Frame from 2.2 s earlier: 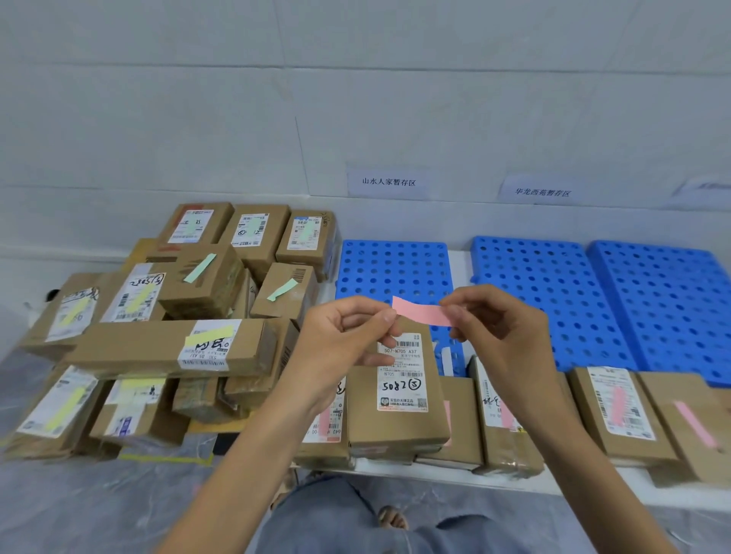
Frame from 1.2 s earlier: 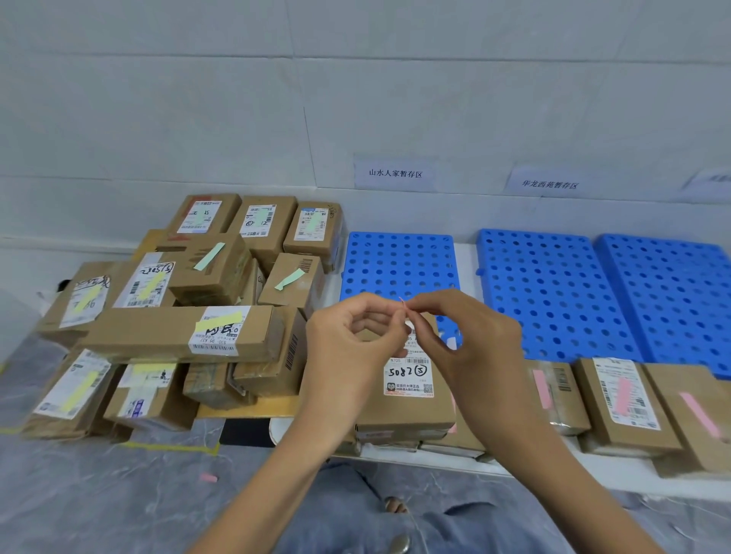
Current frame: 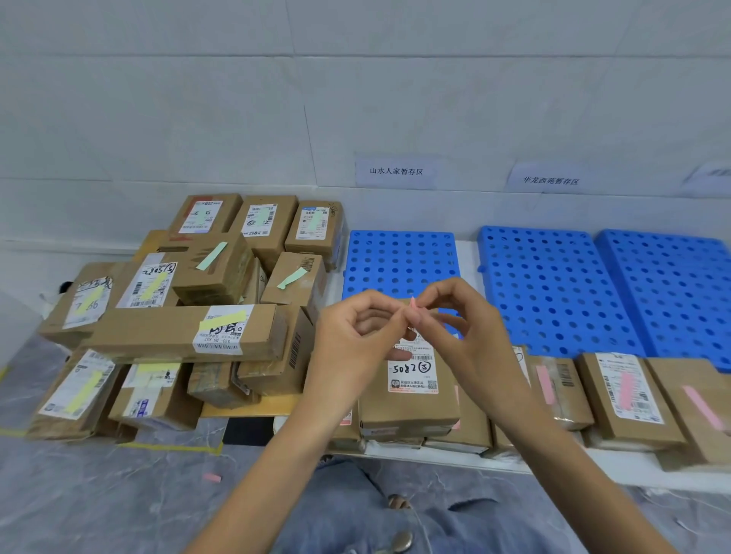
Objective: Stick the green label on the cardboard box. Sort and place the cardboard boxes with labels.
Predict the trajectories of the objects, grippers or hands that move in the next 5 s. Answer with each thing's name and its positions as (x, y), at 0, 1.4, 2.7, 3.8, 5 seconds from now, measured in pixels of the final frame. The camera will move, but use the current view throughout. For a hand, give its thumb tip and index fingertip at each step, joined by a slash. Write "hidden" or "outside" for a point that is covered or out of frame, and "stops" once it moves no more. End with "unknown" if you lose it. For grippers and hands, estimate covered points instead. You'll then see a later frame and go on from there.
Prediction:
pink label strip: (412, 306) (409, 355) (370, 235) (134, 217) (143, 219)
wide cardboard box marked 5082: (409, 372) (402, 365) (362, 235) (135, 223) (140, 225)
left hand: (410, 312)/(408, 316) (388, 357)/(397, 339) (343, 243)/(315, 209) (115, 220)/(114, 220) (391, 301)/(400, 305)
right hand: (406, 306)/(415, 311) (414, 376)/(409, 371) (371, 253)/(397, 193) (134, 223)/(134, 208) (443, 363)/(438, 348)

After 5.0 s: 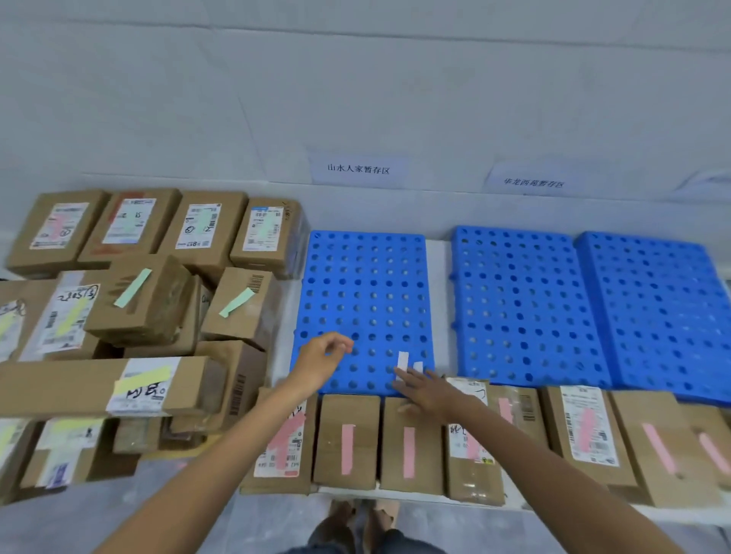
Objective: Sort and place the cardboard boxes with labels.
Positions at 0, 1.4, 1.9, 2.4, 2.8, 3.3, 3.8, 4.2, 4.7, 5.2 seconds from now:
small cardboard box with handwritten shipping label: (282, 443) (282, 446) (276, 440) (306, 403) (322, 389) (350, 373) (356, 319) (338, 263) (327, 224) (324, 224)
pink label strip: (287, 431) (287, 431) (289, 412) (324, 360) (352, 337) (438, 314) (444, 330) (448, 340) stops
left hand: (343, 343)/(354, 347) (266, 467)/(264, 439) (259, 449)/(240, 415) (280, 409)/(273, 367) (292, 399)/(283, 355) (324, 382)/(313, 342) (340, 327)/(321, 302) (335, 263)/(322, 249) (316, 248)/(306, 209) (323, 414)/(317, 381)
right hand: (401, 403)/(398, 379) (303, 458)/(294, 450) (311, 455)/(303, 428) (327, 398)/(328, 366) (325, 370)/(346, 335) (426, 324)/(419, 332) (416, 320)/(430, 297) (353, 281)/(355, 253) (335, 238)/(338, 216) (376, 418)/(365, 416)

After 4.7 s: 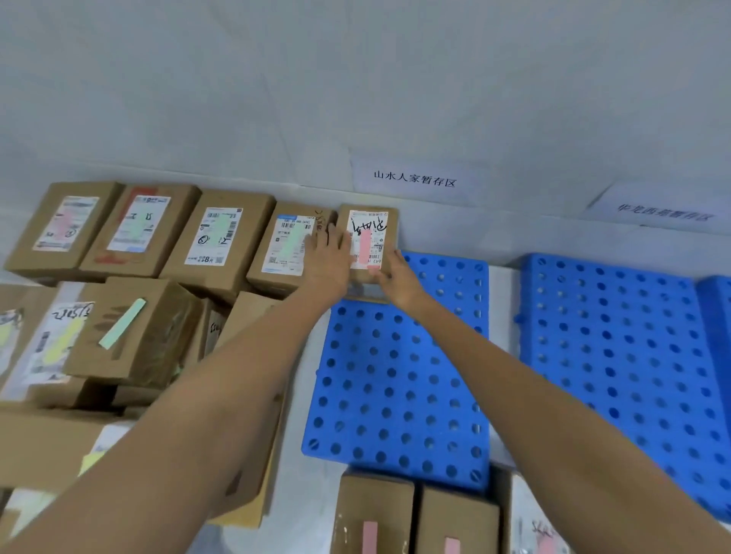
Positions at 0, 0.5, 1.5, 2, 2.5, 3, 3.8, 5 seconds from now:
plain cardboard box with pink strip: (372, 517) (372, 536) (349, 369) (347, 326) stops
plain cardboard box with pink strip: (457, 523) (457, 523) (457, 523) (457, 523) (457, 523) (444, 537) (430, 536) (323, 430)
left hand: (350, 274)/(342, 225) (338, 524)/(335, 470) (323, 393)/(318, 352) (321, 360)/(321, 309) (338, 428)/(348, 392) outside/(427, 527) outside/(414, 533) (318, 456)/(325, 417)
right hand: (374, 268)/(381, 237) (408, 539)/(394, 534) (362, 416)/(366, 367) (365, 369)/(365, 325) (492, 498)/(469, 474) outside outside (447, 481)/(432, 447)

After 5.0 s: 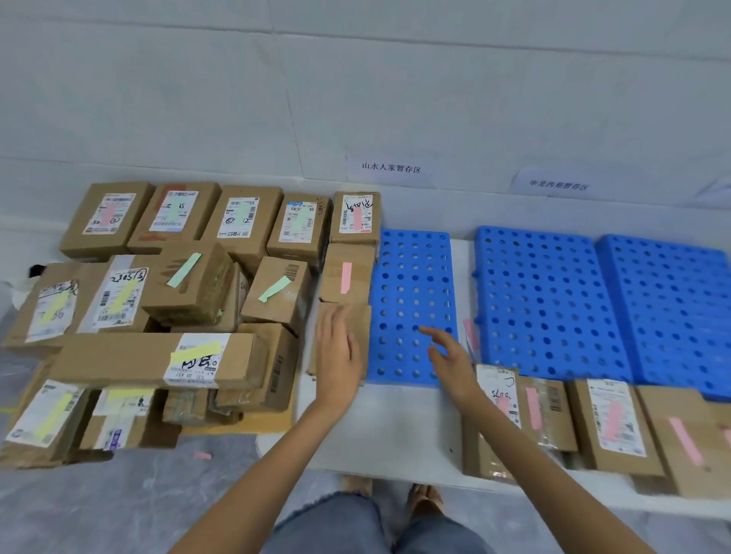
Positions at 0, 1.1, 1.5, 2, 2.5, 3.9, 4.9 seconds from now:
narrow taped cardboard box with shipping label: (496, 414) (473, 330) (425, 277) (402, 231) stops
small taped cardboard box with barcode: (545, 412) (545, 412) (545, 412) (545, 412) (545, 412) (448, 330) (398, 295)
left hand: (347, 331)/(350, 303) (473, 337)/(465, 313) (424, 284)/(425, 262) (372, 248)/(364, 225) (407, 251)/(407, 228) (425, 350)/(433, 329) (387, 292)/(376, 266)
right hand: (432, 349)/(420, 332) (507, 342)/(492, 314) (439, 297)/(437, 264) (410, 251)/(409, 220) (460, 259)/(457, 249) (474, 355)/(465, 324) (449, 312)/(440, 294)

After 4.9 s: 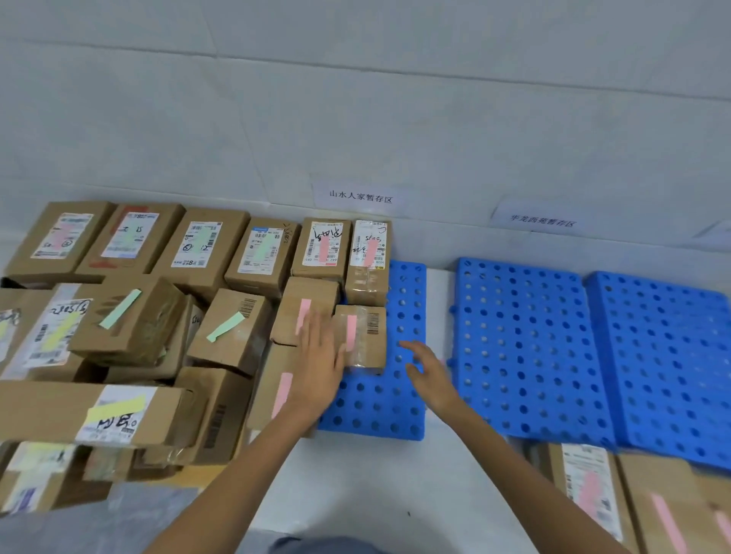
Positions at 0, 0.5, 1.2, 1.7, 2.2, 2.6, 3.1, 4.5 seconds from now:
flat cardboard box with printed shipping label: (587, 491) (573, 493) (566, 500) (435, 442) (388, 416) (366, 400) stops
tall plain cardboard box with pink strip: (665, 506) (665, 506) (665, 506) (665, 506) (665, 506) (665, 506) (665, 506) (451, 296)
left hand: (340, 340)/(330, 310) (549, 491)/(548, 455) (583, 523)/(566, 477) (423, 454)/(403, 423) (379, 440)/(363, 435) (364, 431)/(355, 420) (456, 457)/(454, 447) (441, 302)/(442, 287)
right hand: (409, 363)/(401, 341) (634, 508)/(615, 485) (617, 515)/(611, 497) (478, 454)/(468, 435) (438, 416)/(437, 392) (413, 419)/(414, 378) (559, 439)/(542, 424) (472, 328)/(468, 293)

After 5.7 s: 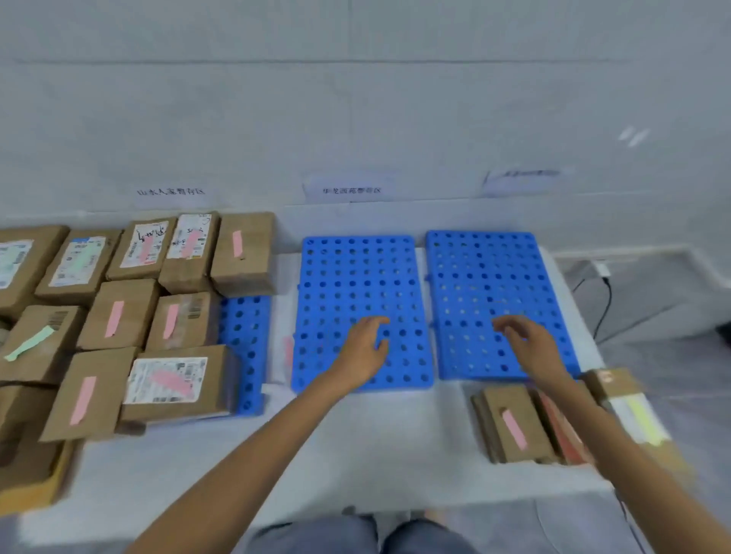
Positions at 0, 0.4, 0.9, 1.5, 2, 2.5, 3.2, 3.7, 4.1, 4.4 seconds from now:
small cardboard box with pink strip: (513, 424) (516, 427) (477, 425) (373, 426) (381, 397) (300, 323) (233, 309) (205, 312) (205, 312) hidden
left hand: (383, 339)/(385, 321) (496, 447)/(486, 422) (470, 433)/(476, 415) (362, 389)/(353, 379) (346, 378)/(356, 382) (296, 323)/(278, 313) (219, 322)/(223, 294) (90, 324)/(101, 304) outside outside
right hand: (507, 333)/(492, 329) (538, 441)/(532, 429) (505, 439)/(488, 415) (399, 418)/(405, 412) (384, 385)/(391, 346) (311, 318)/(328, 294) (246, 327)/(243, 302) (188, 297)/(170, 300) outside outside

